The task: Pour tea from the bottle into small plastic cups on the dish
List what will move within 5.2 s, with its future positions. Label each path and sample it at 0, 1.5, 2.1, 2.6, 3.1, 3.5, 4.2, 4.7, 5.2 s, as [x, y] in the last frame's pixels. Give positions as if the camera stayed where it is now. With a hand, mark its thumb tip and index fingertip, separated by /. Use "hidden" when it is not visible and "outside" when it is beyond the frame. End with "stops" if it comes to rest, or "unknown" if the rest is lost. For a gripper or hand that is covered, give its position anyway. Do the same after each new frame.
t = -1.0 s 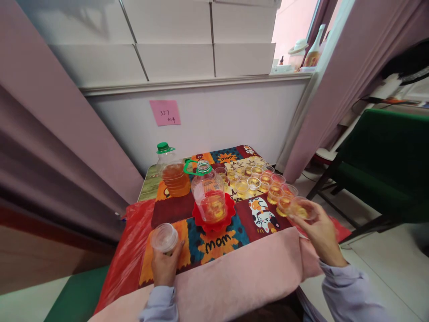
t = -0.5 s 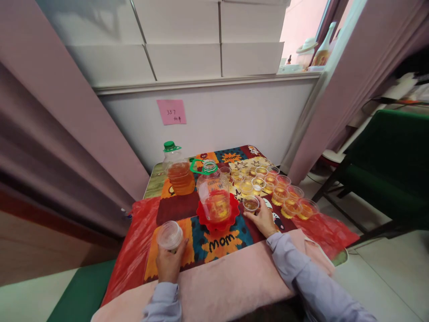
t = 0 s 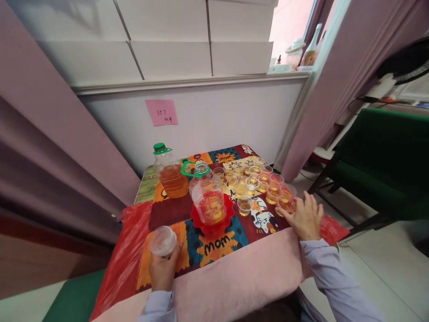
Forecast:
stack of plastic cups: [162, 242] hidden [165, 243] [204, 237] [164, 236] [162, 240] stops
small clear plastic cup: [245, 205] [245, 205] [245, 205] [245, 205] [245, 205] [246, 207] [226, 161] [211, 157] [212, 157]
small clear plastic cup: [287, 205] [255, 192] [251, 194] [226, 220] hidden hidden hidden hidden hidden
right hand: [279, 205]/[293, 199] [263, 201]/[250, 189] [254, 199]/[241, 194] [226, 224]/[232, 197] [246, 212]/[257, 192] [240, 211]/[247, 200] [218, 167]/[222, 154] [206, 168]/[207, 153] [211, 169]/[208, 150]

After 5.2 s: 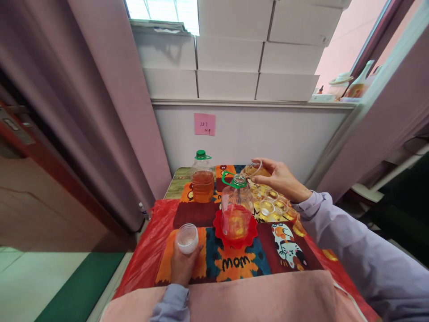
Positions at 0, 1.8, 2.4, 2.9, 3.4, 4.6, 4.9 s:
right hand: [251, 181]/[249, 163] [253, 178]/[245, 158] [251, 176]/[241, 158] [252, 175]/[237, 158] [252, 178]/[242, 159] [327, 239]/[356, 240] [326, 241]/[339, 244]

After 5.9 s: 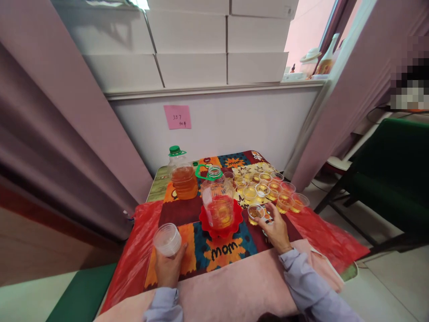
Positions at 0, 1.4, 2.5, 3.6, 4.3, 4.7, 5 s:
stack of plastic cups: [168, 241] [168, 240] [170, 240] [200, 239] [210, 242] [186, 226] [170, 201]
small clear plastic cup: [284, 202] [277, 203] [268, 200] [260, 212] [222, 231] hidden hidden
left hand: [184, 241]/[170, 238] [185, 242]/[171, 238] [185, 242]/[171, 238] [202, 247]/[190, 236] [211, 252]/[200, 238] [194, 235]/[182, 230] [182, 207]/[172, 207]
right hand: [257, 216]/[267, 202] [269, 208]/[277, 196] [275, 209]/[262, 196] [257, 216]/[269, 190] [222, 243]/[220, 217] [228, 264]/[228, 223] [266, 245]/[267, 222]

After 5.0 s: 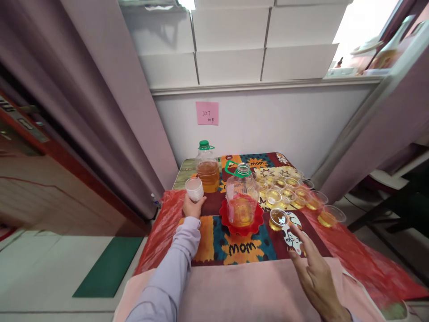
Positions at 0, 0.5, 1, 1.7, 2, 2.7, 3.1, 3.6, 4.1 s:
stack of plastic cups: [194, 190] [197, 193] [201, 200] stops
small clear plastic cup: [278, 219] [278, 219] [281, 217] [267, 159] [260, 158] [258, 158] [258, 158] [257, 157] [255, 156]
left hand: [205, 197]/[195, 196] [207, 203]/[198, 201] [209, 209]/[201, 207] [209, 210]/[202, 207] [209, 210]/[203, 208] [210, 210]/[203, 208] [210, 210]/[203, 208] [210, 211]/[204, 208] [211, 208]/[198, 201]
right hand: [291, 251]/[294, 227] [278, 230]/[290, 214] [273, 218]/[281, 212] [261, 166]/[263, 152] [253, 167]/[254, 154] [255, 167]/[254, 151] [256, 166]/[253, 148] [256, 165]/[249, 147] [257, 165]/[247, 147]

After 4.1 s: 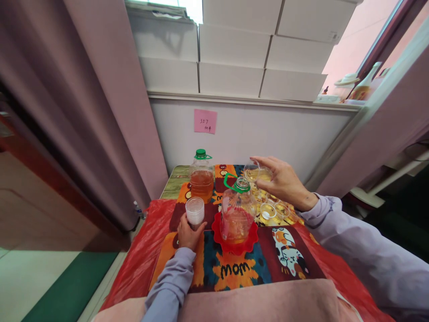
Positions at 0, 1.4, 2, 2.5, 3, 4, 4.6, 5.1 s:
stack of plastic cups: [195, 212] [195, 211] [209, 241] [221, 258] [194, 245] [202, 246] [204, 246] [206, 248]
small clear plastic cup: [257, 172] [249, 173] [260, 240] hidden hidden hidden hidden hidden
small clear plastic cup: [325, 234] [325, 234] [325, 234] [325, 234] [325, 232] [286, 204] [282, 203] [284, 208]
left hand: [203, 222]/[189, 213] [203, 221]/[192, 217] [207, 252]/[196, 237] [216, 268]/[207, 252] [208, 255]/[193, 251] [207, 256]/[195, 247] stops
right hand: [258, 180]/[248, 161] [255, 174]/[234, 169] [254, 248]/[267, 212] [243, 304]/[247, 238] [316, 229]/[334, 226] [281, 211]/[282, 197] [281, 211]/[277, 196] [282, 210]/[287, 195]

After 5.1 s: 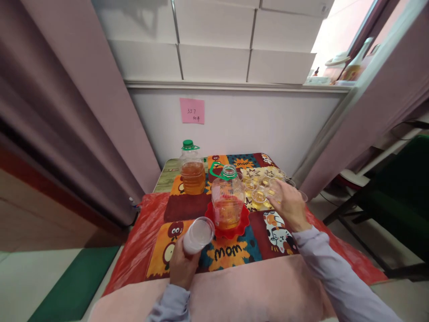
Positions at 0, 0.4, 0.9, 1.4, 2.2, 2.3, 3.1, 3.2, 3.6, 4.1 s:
stack of plastic cups: [198, 235] [204, 240] [207, 244] [202, 238] [183, 232] [183, 232] [184, 232] stops
small clear plastic cup: [271, 192] [236, 230] [210, 244] hidden hidden hidden hidden hidden hidden hidden
small clear plastic cup: [259, 197] hidden hidden hidden [259, 195] [259, 195] [269, 179] [265, 175] [250, 162] [244, 160]
left hand: [197, 244]/[186, 235] [199, 248]/[192, 236] [200, 251]/[195, 237] [198, 247]/[189, 237] [195, 239]/[183, 240] [195, 239]/[183, 240] [195, 241]/[183, 241] [195, 242]/[183, 241] [194, 242]/[183, 240] [195, 242]/[184, 236]
right hand: [269, 195]/[274, 180] [234, 238]/[246, 204] [202, 277]/[215, 229] [236, 248]/[242, 211] [256, 202]/[259, 190] [256, 202]/[259, 191] [260, 185]/[266, 171] [258, 182]/[262, 167] [245, 172]/[243, 153] [242, 171]/[237, 152]

